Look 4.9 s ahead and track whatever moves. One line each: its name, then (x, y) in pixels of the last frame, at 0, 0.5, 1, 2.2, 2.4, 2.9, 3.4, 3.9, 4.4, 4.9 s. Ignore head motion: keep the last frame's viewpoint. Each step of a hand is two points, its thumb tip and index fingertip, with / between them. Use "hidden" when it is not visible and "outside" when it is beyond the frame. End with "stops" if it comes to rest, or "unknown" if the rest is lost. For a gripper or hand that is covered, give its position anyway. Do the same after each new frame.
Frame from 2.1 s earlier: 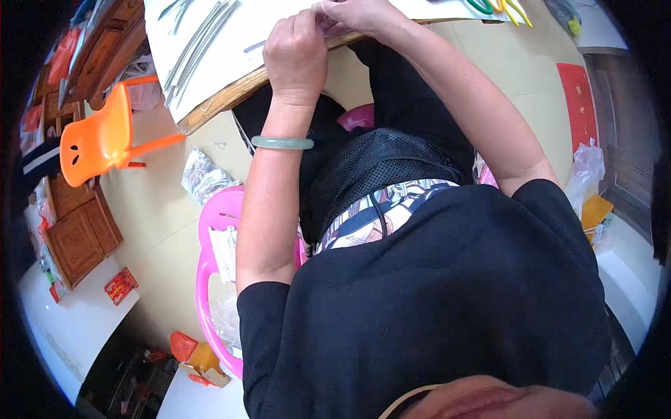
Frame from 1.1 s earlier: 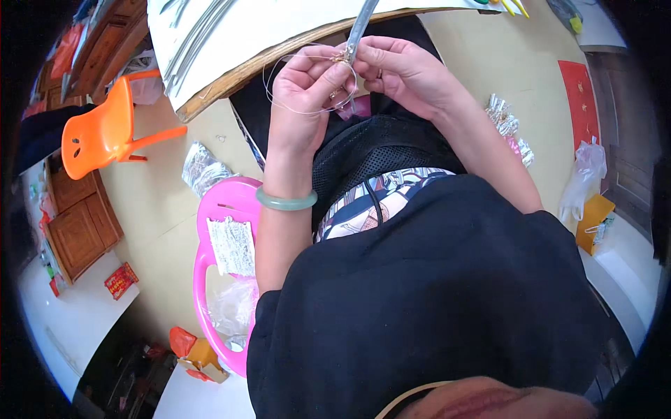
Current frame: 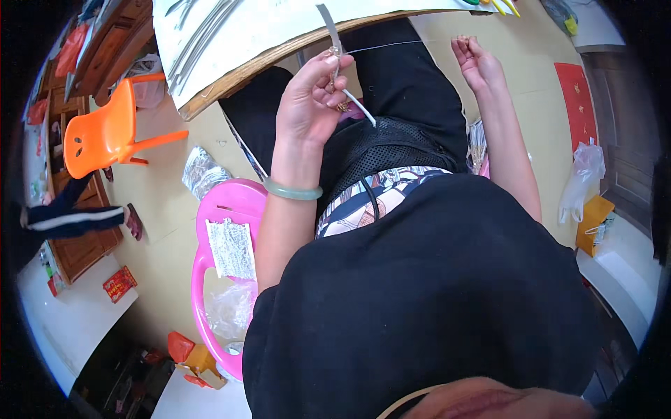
silver headband with gold ornament and wire: (337, 57) (335, 68) (336, 82) (337, 72) (342, 70) (337, 63) (368, 62) (364, 63) (302, 22) (316, 7)
left hand: (331, 59)/(335, 54) (333, 74)/(329, 70) (332, 93)/(335, 92) (328, 80)/(335, 73) (332, 80)/(340, 72) (324, 66)/(336, 63) (358, 64)/(365, 62) (362, 67)/(363, 69) (302, 15)/(305, 16) (312, 15)/(305, 23)
right hand: (470, 37)/(466, 37) (361, 56)/(358, 52) (340, 56)/(337, 57) (354, 76)/(348, 70) (360, 76)/(353, 66) (368, 69)/(363, 61) (383, 65)/(377, 58) (376, 65)/(372, 56) (301, 3)/(305, 11) (305, 10)/outside

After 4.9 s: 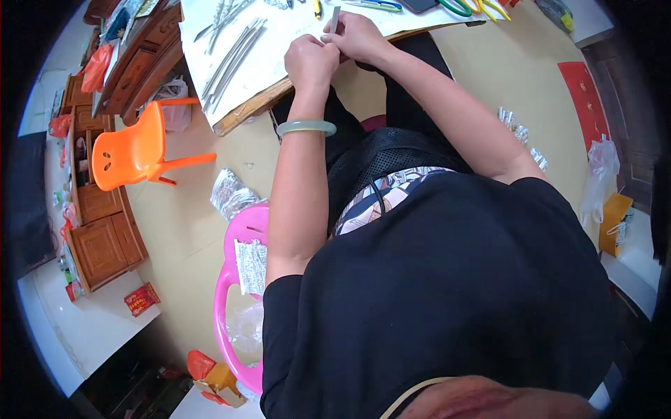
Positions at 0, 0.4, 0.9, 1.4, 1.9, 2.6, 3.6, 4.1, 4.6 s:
silver headband with gold ornament and wire: (330, 37) (335, 78) (343, 94) (352, 106) (345, 89) (352, 84) (359, 51) (334, 69) (326, 71)
left hand: (328, 45)/(323, 52) (333, 80)/(335, 75) (339, 78)/(342, 72) (347, 77)/(350, 72) (339, 76)/(344, 71) (347, 87)/(352, 80) (344, 92)/(346, 84) (333, 77)/(337, 72) (320, 78)/(328, 68)
right hand: (321, 40)/(329, 30) (344, 72)/(345, 66) (324, 64)/(323, 57) (341, 76)/(339, 70) (345, 75)/(345, 68) (347, 80)/(350, 73) (337, 85)/(339, 80) (362, 68)/(360, 59) (370, 61)/(367, 57)

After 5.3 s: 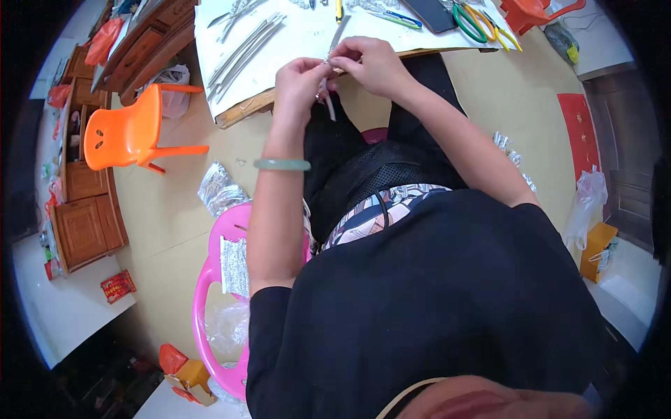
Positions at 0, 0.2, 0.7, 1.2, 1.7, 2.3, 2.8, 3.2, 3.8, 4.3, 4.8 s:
silver headband with gold ornament and wire: (326, 66) (319, 73) (320, 80) (321, 88) (322, 99) (329, 90) (342, 109) (278, 84) (349, 66) (344, 66) (350, 66)
left hand: (327, 61)/(327, 60) (332, 62)/(325, 69) (343, 56)/(332, 61) (337, 75)/(323, 77) (330, 101)/(331, 98) (332, 99)/(337, 95) (340, 103)/(343, 100) (282, 97)/(282, 93) (343, 75)/(348, 76) (341, 74)/(341, 70) (347, 75)/(345, 73)
right hand: (336, 61)/(335, 56) (333, 55)/(335, 50) (337, 52)/(341, 48) (341, 57)/(340, 53) (327, 93)/(325, 87) (331, 90)/(332, 83) (311, 79)/(315, 73) (386, 72)/(386, 78) (351, 40)/(345, 46) (360, 67)/(357, 61) (361, 72)/(360, 68)

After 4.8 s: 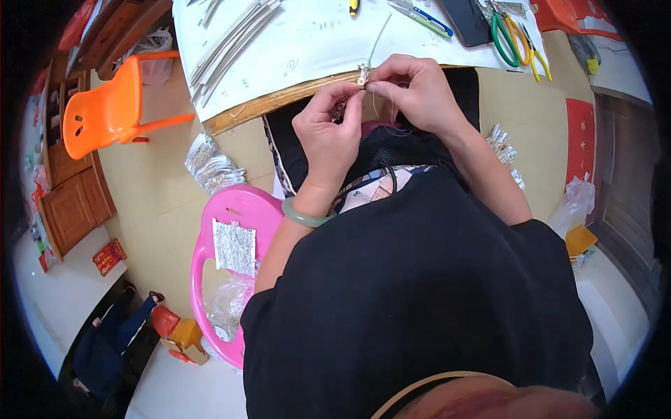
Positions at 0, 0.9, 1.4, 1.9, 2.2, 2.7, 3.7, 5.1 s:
silver headband with gold ornament and wire: (362, 80) (350, 57) (355, 76) (351, 81) (351, 80) (356, 83) stops
left hand: (358, 92)/(355, 89) (348, 70)/(352, 63) (345, 89)/(348, 84) (345, 92)/(349, 82) (346, 90)/(348, 82) (355, 91)/(357, 83) (353, 92)/(356, 85) (361, 89)/(359, 89)
right hand: (373, 88)/(372, 80) (354, 53)/(356, 52) (388, 63)/(376, 54) (371, 68)/(364, 62) (372, 79)/(374, 66) (375, 76)/(367, 82) (415, 80)/(401, 93) (384, 78)/(387, 74)

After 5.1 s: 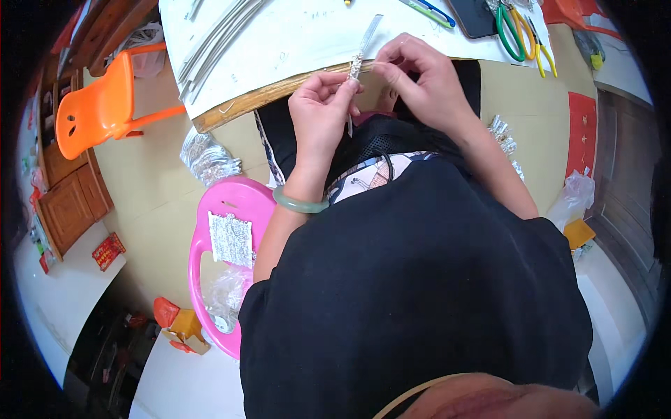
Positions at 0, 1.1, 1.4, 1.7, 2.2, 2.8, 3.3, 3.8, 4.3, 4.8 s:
right hand: (379, 70)/(383, 65) (399, 53)/(397, 42) (371, 78)/(368, 67) (373, 81)/(385, 74) (387, 86)/(391, 82) (398, 70)/(396, 95) (533, 138)/(514, 159) (525, 51)/(507, 59) (520, 31)/(501, 18) (477, 39)/(455, 36)

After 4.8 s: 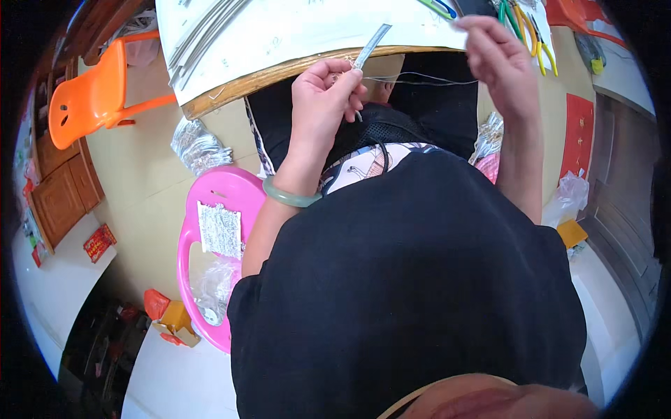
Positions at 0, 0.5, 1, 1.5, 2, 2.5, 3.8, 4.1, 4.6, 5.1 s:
silver headband with gold ornament and wire: (356, 66) (369, 68) (367, 67) (365, 67) (366, 68) (365, 69) (358, 74) (361, 72) (371, 73) (365, 75)
left hand: (358, 71)/(358, 70) (370, 73)/(365, 72) (368, 73)/(365, 73) (366, 74)/(363, 72) (367, 74)/(365, 74) (368, 74)/(364, 66) (356, 85)/(362, 80) (358, 84)/(362, 80) (364, 83)/(370, 82) (364, 79)/(363, 73)
right hand: (482, 31)/(459, 27) (392, 65)/(390, 57) (386, 72)/(388, 64) (387, 66)/(385, 62) (381, 72)/(385, 67) (391, 58)/(386, 55) (390, 76)/(393, 70) (388, 76)/(387, 71) (388, 70)/(378, 76) (384, 69)/(375, 69)

